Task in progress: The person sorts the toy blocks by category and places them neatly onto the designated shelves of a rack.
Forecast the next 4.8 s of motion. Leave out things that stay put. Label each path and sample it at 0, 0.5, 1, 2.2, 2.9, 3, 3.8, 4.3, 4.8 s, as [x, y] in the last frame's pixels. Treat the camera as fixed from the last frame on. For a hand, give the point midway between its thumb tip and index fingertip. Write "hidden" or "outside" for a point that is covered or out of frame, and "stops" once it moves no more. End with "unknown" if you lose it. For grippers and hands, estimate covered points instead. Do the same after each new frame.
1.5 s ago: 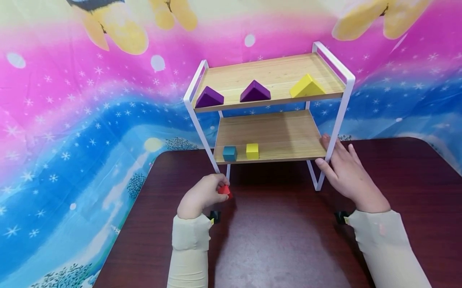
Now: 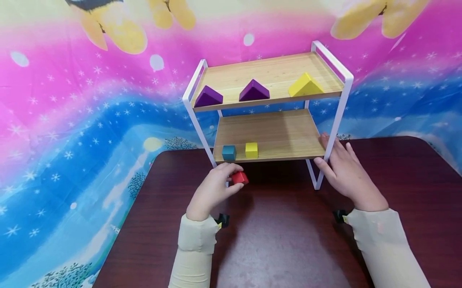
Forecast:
red cube block: [240, 178] [242, 176] [248, 175] [260, 172] [261, 158] [262, 156] [267, 144] [268, 142] [270, 146]
left hand: [246, 179] [247, 176] [252, 175] [265, 172] [266, 158] [267, 157] [273, 145] [275, 144] [277, 148]

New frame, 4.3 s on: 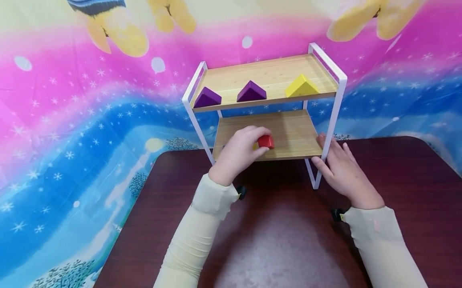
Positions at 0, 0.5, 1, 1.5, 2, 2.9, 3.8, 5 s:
red cube block: [266, 142] [268, 145] [273, 148] stops
left hand: [273, 143] [275, 147] [280, 149] [281, 149] [280, 149] [275, 155] [268, 172] [252, 175]

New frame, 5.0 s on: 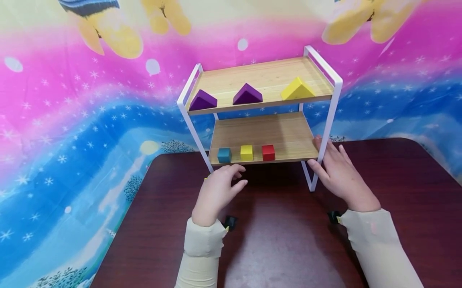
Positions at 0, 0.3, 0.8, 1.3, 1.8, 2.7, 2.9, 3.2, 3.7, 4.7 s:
left hand: [249, 178] [242, 178] [229, 179] [218, 184] [213, 179] [212, 177] [213, 178] [214, 177] [215, 179] [216, 181]

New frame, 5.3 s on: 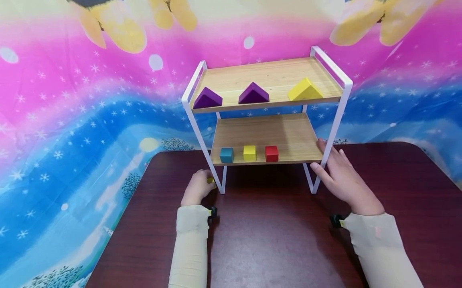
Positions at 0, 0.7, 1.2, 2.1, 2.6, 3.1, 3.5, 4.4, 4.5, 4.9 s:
yellow cube block: [210, 181] [211, 180] [208, 180] [207, 182] [206, 183] [206, 183] [206, 184] [212, 186] [214, 186] [219, 186]
left hand: [216, 181] [217, 181] [215, 181] [213, 181] [212, 181] [211, 181] [212, 183] [219, 186] [220, 186] [226, 188]

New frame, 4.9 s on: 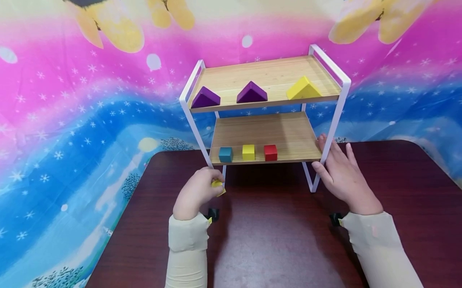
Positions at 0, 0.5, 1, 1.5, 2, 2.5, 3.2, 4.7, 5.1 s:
yellow cube block: [218, 186] [227, 185] [232, 182] [237, 179] [241, 177] [245, 173] [252, 169] [263, 162] [267, 159]
left hand: [225, 187] [235, 187] [240, 183] [245, 179] [248, 177] [251, 174] [257, 170] [269, 162] [274, 159]

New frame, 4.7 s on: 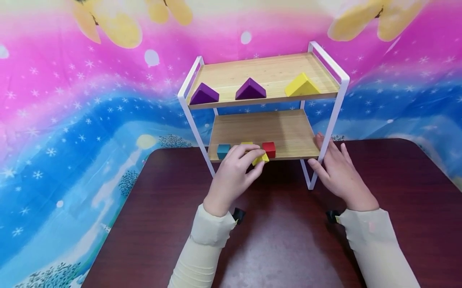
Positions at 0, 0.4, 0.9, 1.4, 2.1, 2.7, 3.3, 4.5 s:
yellow cube block: [261, 159] [265, 156] [277, 149] [283, 147] [290, 147] [299, 149] [300, 149] hidden
left hand: [267, 160] [273, 156] [283, 149] [289, 147] [298, 145] [306, 148] stops

